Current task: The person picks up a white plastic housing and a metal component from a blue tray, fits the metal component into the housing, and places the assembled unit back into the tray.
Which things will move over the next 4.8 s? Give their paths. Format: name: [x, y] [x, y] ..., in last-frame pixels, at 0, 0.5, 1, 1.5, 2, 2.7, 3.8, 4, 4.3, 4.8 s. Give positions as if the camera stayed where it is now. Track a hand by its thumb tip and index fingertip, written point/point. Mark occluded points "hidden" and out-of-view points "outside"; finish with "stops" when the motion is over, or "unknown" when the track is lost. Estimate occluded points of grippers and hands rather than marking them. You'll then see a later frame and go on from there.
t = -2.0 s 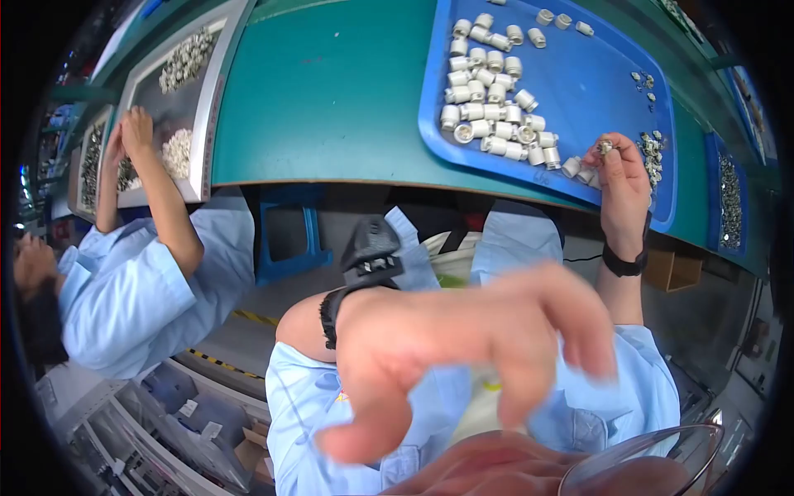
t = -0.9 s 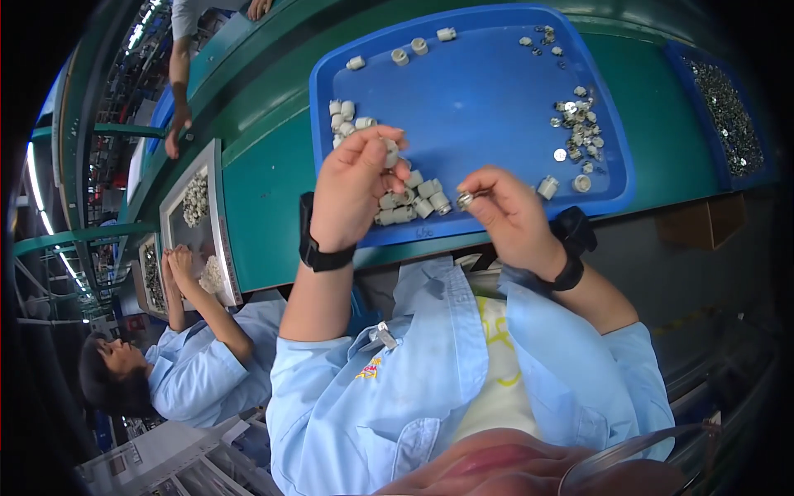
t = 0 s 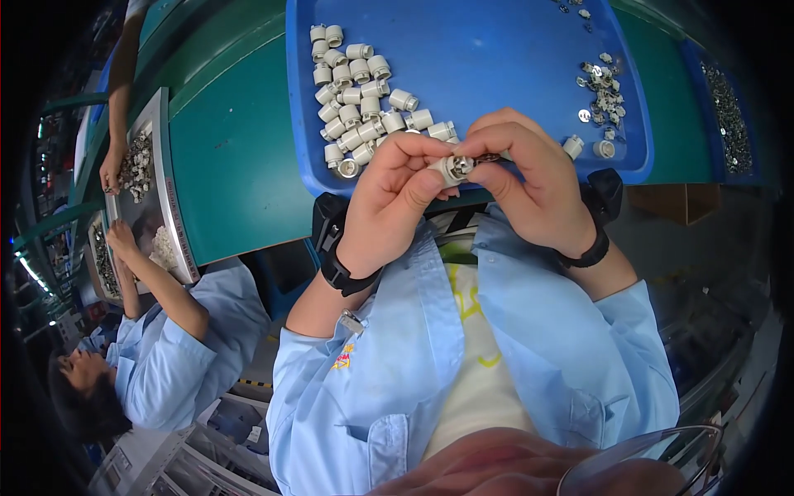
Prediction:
white cylindrical housing: [447, 171] [459, 180] [460, 186] [460, 192] [460, 196] [459, 203] [448, 211] [450, 218] stops
small metal component: [463, 165] [469, 180] [468, 183] [470, 187] [468, 189] [470, 195] [467, 195] [470, 199] [473, 198] [476, 195]
left hand: [435, 173]/[446, 150] [434, 172]/[446, 158] [436, 178]/[445, 164] [445, 184]/[446, 166] unknown
right hand: [476, 170]/[473, 148] [482, 195]/[481, 173] [485, 197]/[483, 174] [490, 201]/[486, 181] [484, 205]/[487, 189] [483, 210]/[489, 193] [483, 204]/[482, 190] [481, 212]/[485, 195] [481, 215]/[486, 195] [493, 225]/[499, 197]

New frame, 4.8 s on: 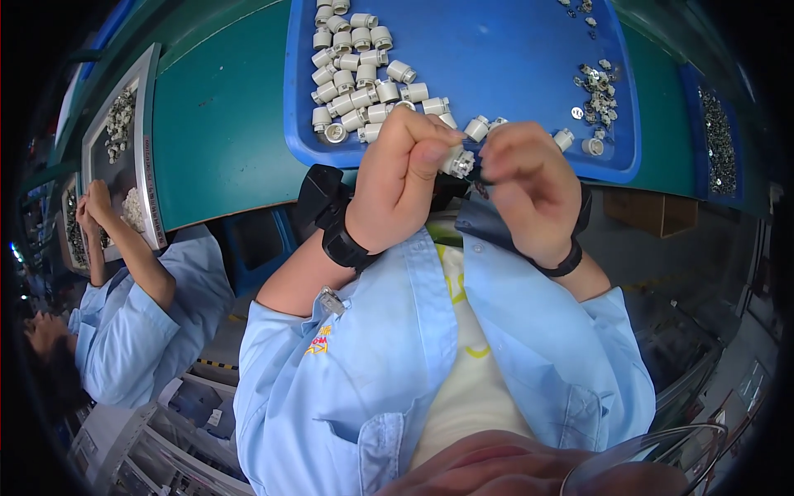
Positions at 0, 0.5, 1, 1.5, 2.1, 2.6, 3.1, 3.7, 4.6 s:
white cylindrical housing: [453, 160] [465, 195] [449, 148] [456, 161] [471, 155] outside hidden hidden hidden
small metal component: [466, 164] [474, 192] [471, 151] [462, 141] [483, 148] hidden hidden hidden hidden
left hand: [437, 145]/[441, 145] [467, 187]/[462, 177] [452, 162]/[445, 142] [459, 192]/[427, 153] [463, 182]/[445, 118] [303, 121]/[291, 99] [325, 121]/[313, 102] [211, 168]/[200, 146] outside
right hand: [481, 195]/[490, 168] [476, 204]/[479, 162] [485, 203]/[472, 137] [482, 163]/[447, 131] [492, 165]/[482, 126] outside outside outside [585, 33]/[569, 33]

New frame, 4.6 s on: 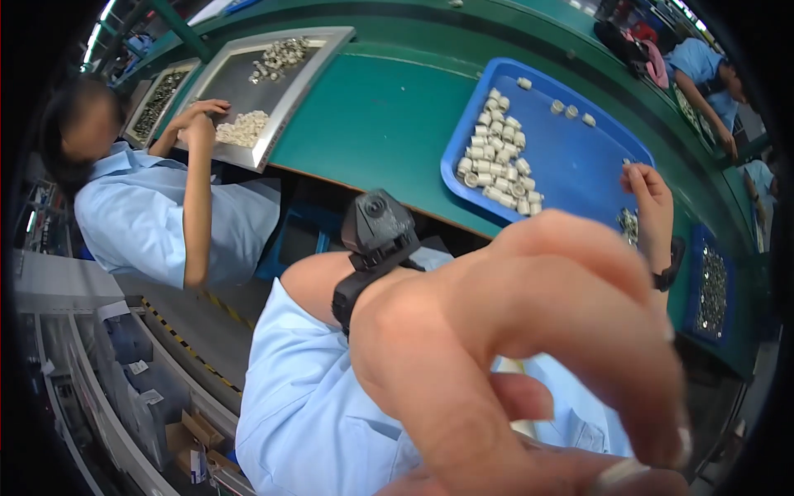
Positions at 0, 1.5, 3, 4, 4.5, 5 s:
white cylindrical housing: hidden hidden [532, 145] [558, 196] [559, 203] hidden
small metal component: hidden hidden hidden [628, 207] [586, 216] [583, 201]
left hand: [525, 433]/[558, 430] [525, 233]/[535, 233] [528, 153]/[531, 139] [565, 203]/[567, 197] [578, 206]/[581, 217] [573, 191]/[582, 200]
right hand: [632, 171]/[624, 170] [657, 455]/[692, 449] [572, 226]/[573, 216] [631, 210]/[624, 193] [587, 224]/[583, 199] [579, 227]/[600, 201]

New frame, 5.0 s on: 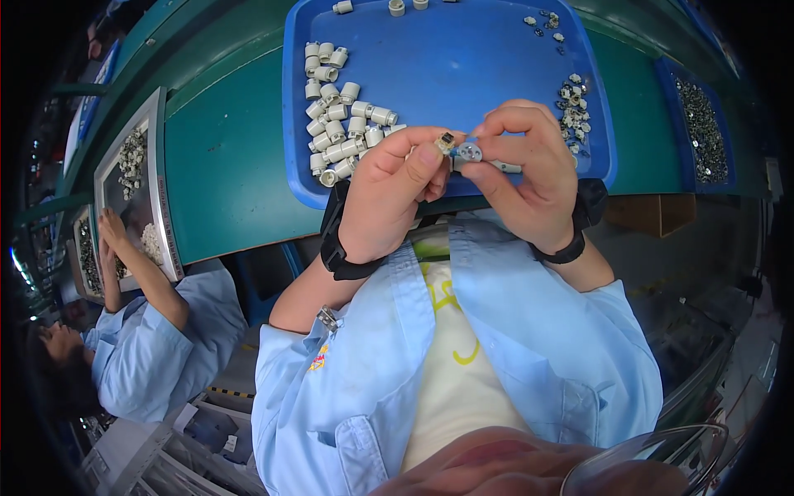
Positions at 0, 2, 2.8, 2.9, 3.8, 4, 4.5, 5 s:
small metal component: [452, 145] [446, 164] [439, 153] [440, 155] [452, 165] [451, 164] [451, 169] [469, 154]
left hand: [427, 143]/[456, 137] [446, 183]/[441, 152] [432, 167]/[429, 134] [431, 167]/[429, 131] [438, 178]/[440, 156] [441, 179]/[444, 154] [436, 179]/[425, 149] [427, 189]/[425, 156]
right hand: [464, 181]/[475, 138] [466, 179]/[471, 165] [459, 168]/[466, 154] [457, 167]/[457, 146] [459, 176]/[454, 146] [463, 184]/[454, 142] [459, 185]/[455, 158] [475, 169]/[474, 142]

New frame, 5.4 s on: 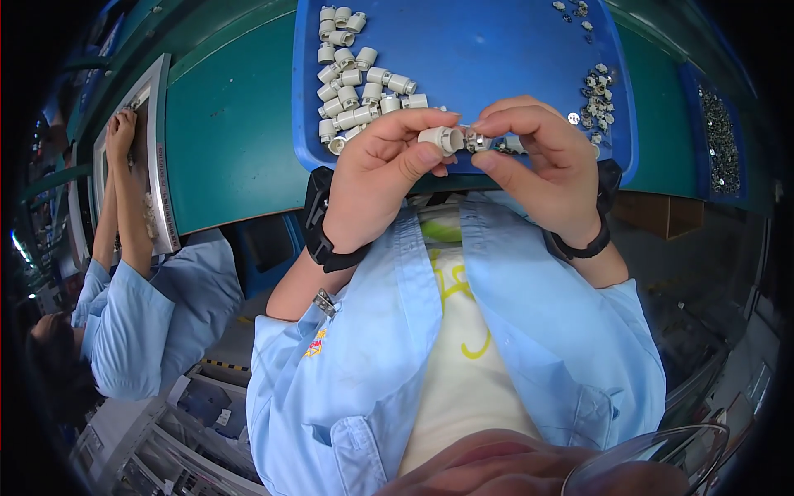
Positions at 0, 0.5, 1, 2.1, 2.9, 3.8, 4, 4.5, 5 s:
white cylindrical housing: [439, 141] [454, 172] [465, 169] [445, 158] [444, 162] [441, 174] [447, 179] [430, 156] [432, 168]
small metal component: [474, 140] [472, 173] [481, 169] [461, 159] hidden [452, 176] [455, 180] [442, 156] [439, 167]
left hand: [435, 144]/[450, 116] [441, 151]/[443, 163] [458, 150]/[458, 159] [439, 139]/[430, 149] [438, 141]/[430, 150] [432, 155]/[429, 160] [445, 167]/[436, 166] [419, 141]/[420, 146] [423, 149]/[425, 154]
right hand: [486, 160]/[483, 127] [484, 187]/[483, 165] [487, 190]/[489, 165] [472, 176]/[479, 157] unknown

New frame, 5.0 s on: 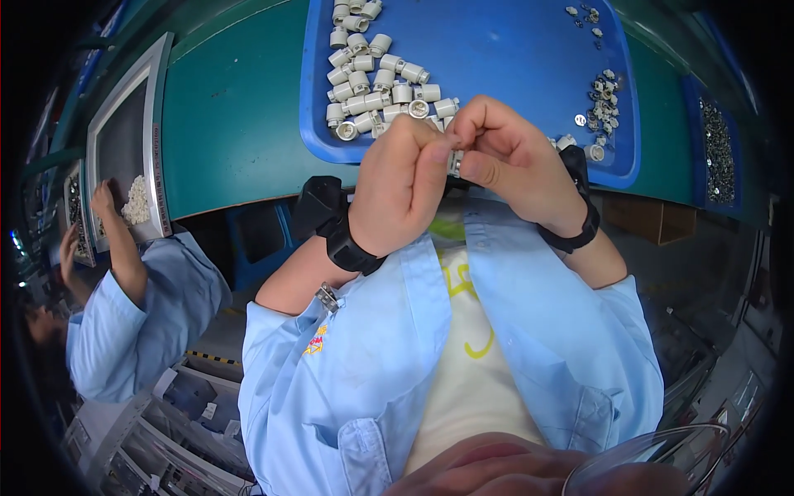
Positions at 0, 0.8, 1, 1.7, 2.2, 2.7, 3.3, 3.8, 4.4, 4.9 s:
white cylindrical housing: [449, 162] [406, 176] [413, 179] [465, 138] [464, 148] [456, 147] [495, 156] [517, 213] [536, 194] [540, 196]
small metal component: [457, 162] [416, 176] [422, 178] [476, 117] [466, 125] [460, 123] [511, 151] [522, 205] [539, 184] [541, 186]
left hand: [441, 142]/[441, 147] [401, 157]/[410, 146] [396, 153]/[415, 156] [479, 173]/[429, 92] [481, 191]/[430, 99] [472, 186]/[430, 117] [479, 169]/[473, 132] [425, 204]/[420, 189] [433, 203]/[430, 192] [443, 206]/[434, 193]
right hand: [468, 168]/[460, 141] [426, 177]/[433, 159] [428, 184]/[439, 167] [504, 123]/[459, 104] [494, 124]/[446, 119] [484, 131]/[440, 114] [504, 183]/[500, 128] [512, 221]/[512, 200] [526, 198]/[543, 188] [527, 202]/[548, 189]

